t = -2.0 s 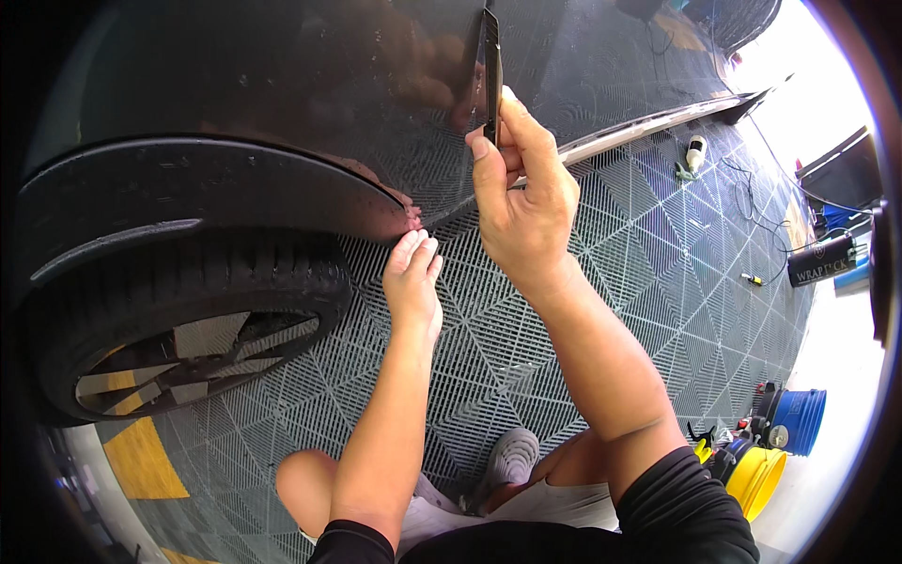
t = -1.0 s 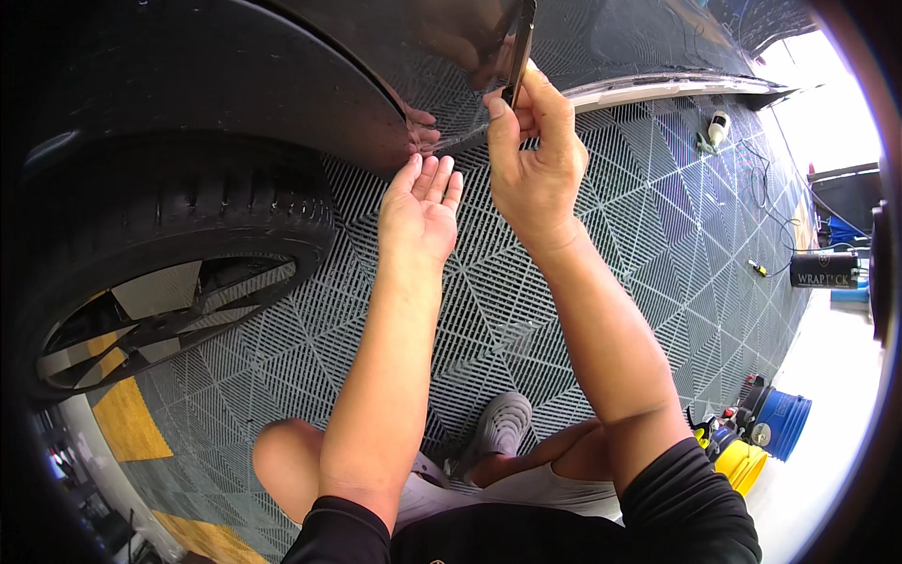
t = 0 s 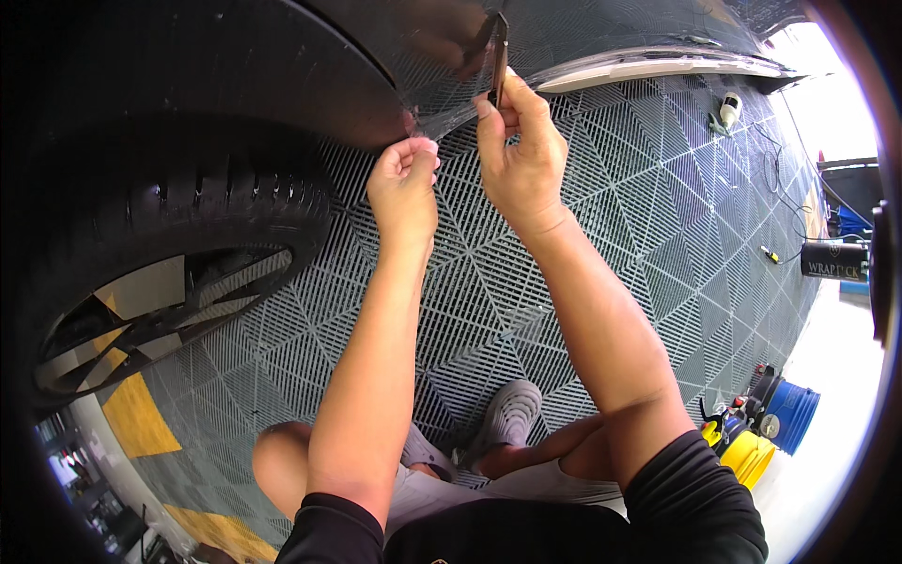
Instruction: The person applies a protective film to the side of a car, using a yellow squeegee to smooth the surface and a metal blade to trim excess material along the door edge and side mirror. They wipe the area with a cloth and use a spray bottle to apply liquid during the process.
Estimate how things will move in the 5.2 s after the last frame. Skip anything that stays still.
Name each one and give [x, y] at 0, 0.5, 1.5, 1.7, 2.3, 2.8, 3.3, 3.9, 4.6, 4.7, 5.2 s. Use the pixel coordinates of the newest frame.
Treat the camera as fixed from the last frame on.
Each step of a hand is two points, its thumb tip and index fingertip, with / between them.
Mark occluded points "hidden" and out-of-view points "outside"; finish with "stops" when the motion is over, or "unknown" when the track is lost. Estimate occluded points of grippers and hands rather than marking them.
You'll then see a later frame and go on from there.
metal utility knife: [499, 61] [491, 87] [475, 111] [473, 114] [473, 123] [486, 135] [535, 201] [582, 198] [599, 174] [599, 176] [640, 359]
clear protective film strip: [434, 125] [435, 123] [424, 123] [424, 122] [421, 127] [437, 128] [444, 129] [465, 104] [433, 120] [419, 120] [105, 279]
left hand: [432, 145]/[428, 142] [434, 145]/[435, 146] [430, 143]/[428, 144] [428, 143]/[426, 143] [427, 146]/[429, 146] [444, 155]/[444, 154] [432, 158]/[435, 161] [442, 113]/[450, 120] [410, 137]/[406, 147] [390, 146]/[385, 158] unknown
right hand: [483, 108]/[497, 72] [477, 119]/[488, 92] [471, 138]/[476, 115] [473, 143]/[477, 121] [478, 153]/[480, 133] [505, 174]/[501, 151] [566, 233]/[558, 220] [608, 230]/[597, 204] [621, 211]/[611, 190] [621, 213]/[612, 194] [643, 377]/[640, 380]

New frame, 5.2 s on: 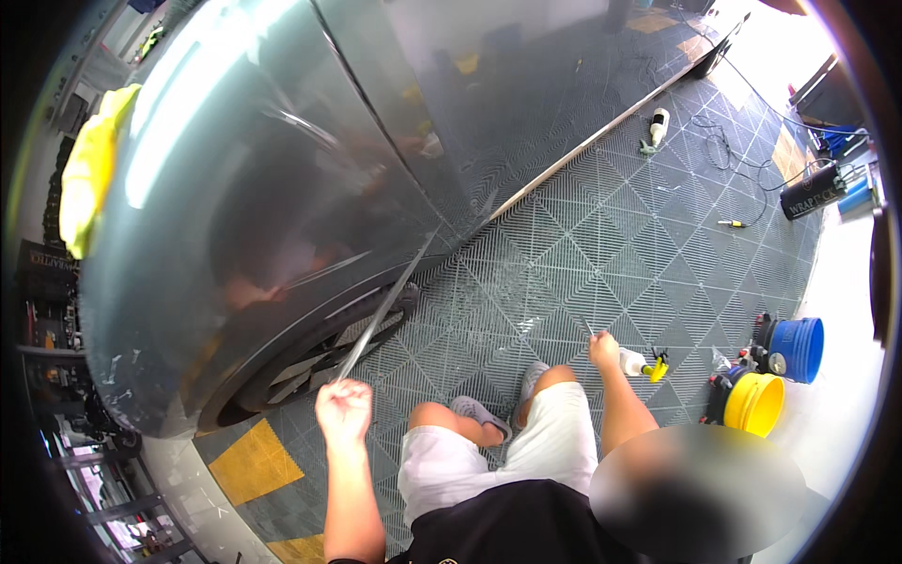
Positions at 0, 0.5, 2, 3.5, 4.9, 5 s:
metal utility knife: [589, 329] [611, 355] [646, 305] [755, 450] [730, 416] [727, 406]
clear protective film strip: [383, 310] [224, 357] [67, 241] [737, 459] [706, 421] [704, 410]
left hand: [330, 386]/[330, 391] [144, 469]/[145, 477] [40, 223]/[43, 231] [511, 370]/[496, 361] [519, 335]/[513, 332] [507, 337]/[500, 337]
right hand: [592, 337]/[596, 341] [615, 364]/[621, 367] [645, 310]/[650, 312] [743, 461]/[744, 456] [721, 425]/[721, 422] [722, 412]/[722, 412]

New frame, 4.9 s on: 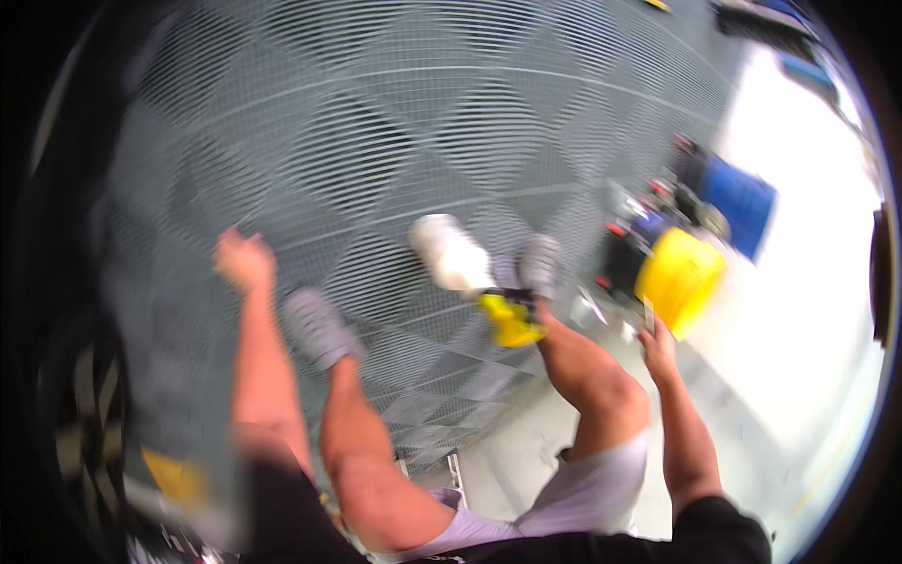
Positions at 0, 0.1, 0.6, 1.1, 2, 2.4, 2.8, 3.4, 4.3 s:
metal utility knife: [650, 316] [644, 295] [613, 184] [643, 171] [652, 286] [751, 98] [733, 126] outside hidden
clear protective film strip: [609, 317] [603, 297] [601, 199] [614, 190] [613, 332] [772, 179] [725, 130] hidden hidden
clear film scrap: [622, 202] [622, 202] [594, 194] [564, 186] hidden hidden hidden hidden hidden
left hand: [240, 236]/[231, 234] [232, 241]/[225, 243] [239, 299]/[237, 298] [306, 342]/[306, 343] [487, 290]/[474, 280] [777, 126]/[752, 134] outside outside unknown
right hand: [636, 330]/[635, 321] [637, 308]/[635, 302] [615, 197]/[609, 196] [641, 188]/[635, 183] [656, 316]/[649, 244] [772, 161]/[752, 140] [742, 146]/[733, 137] unknown

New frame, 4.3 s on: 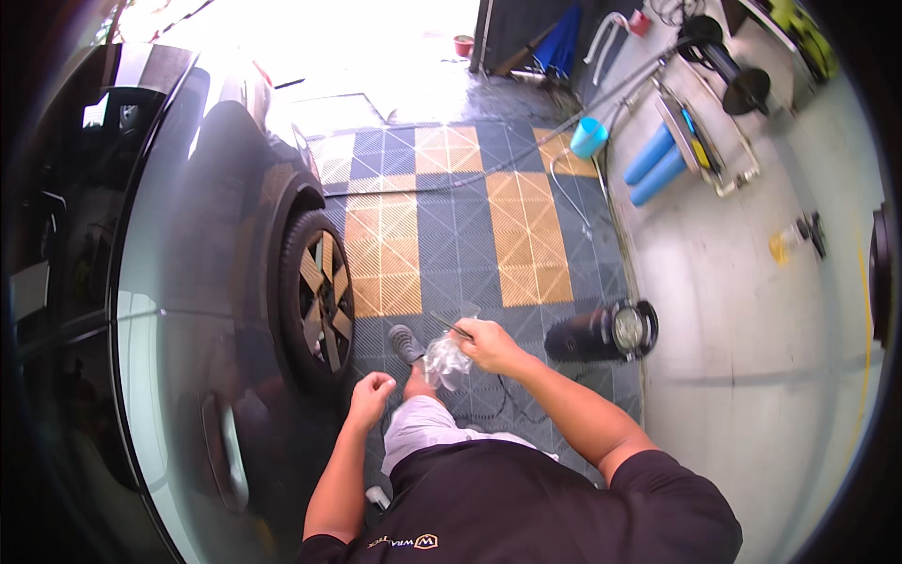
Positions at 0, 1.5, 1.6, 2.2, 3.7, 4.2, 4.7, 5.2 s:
left hand: [391, 381]/[390, 382] [529, 380]/[531, 387] [538, 387]/[540, 393] [569, 446]/[570, 442] outside outside unknown
right hand: [458, 335]/[459, 331] [421, 222]/[417, 227] [427, 231]/[423, 235] [435, 472]/[436, 469] outside outside outside outside

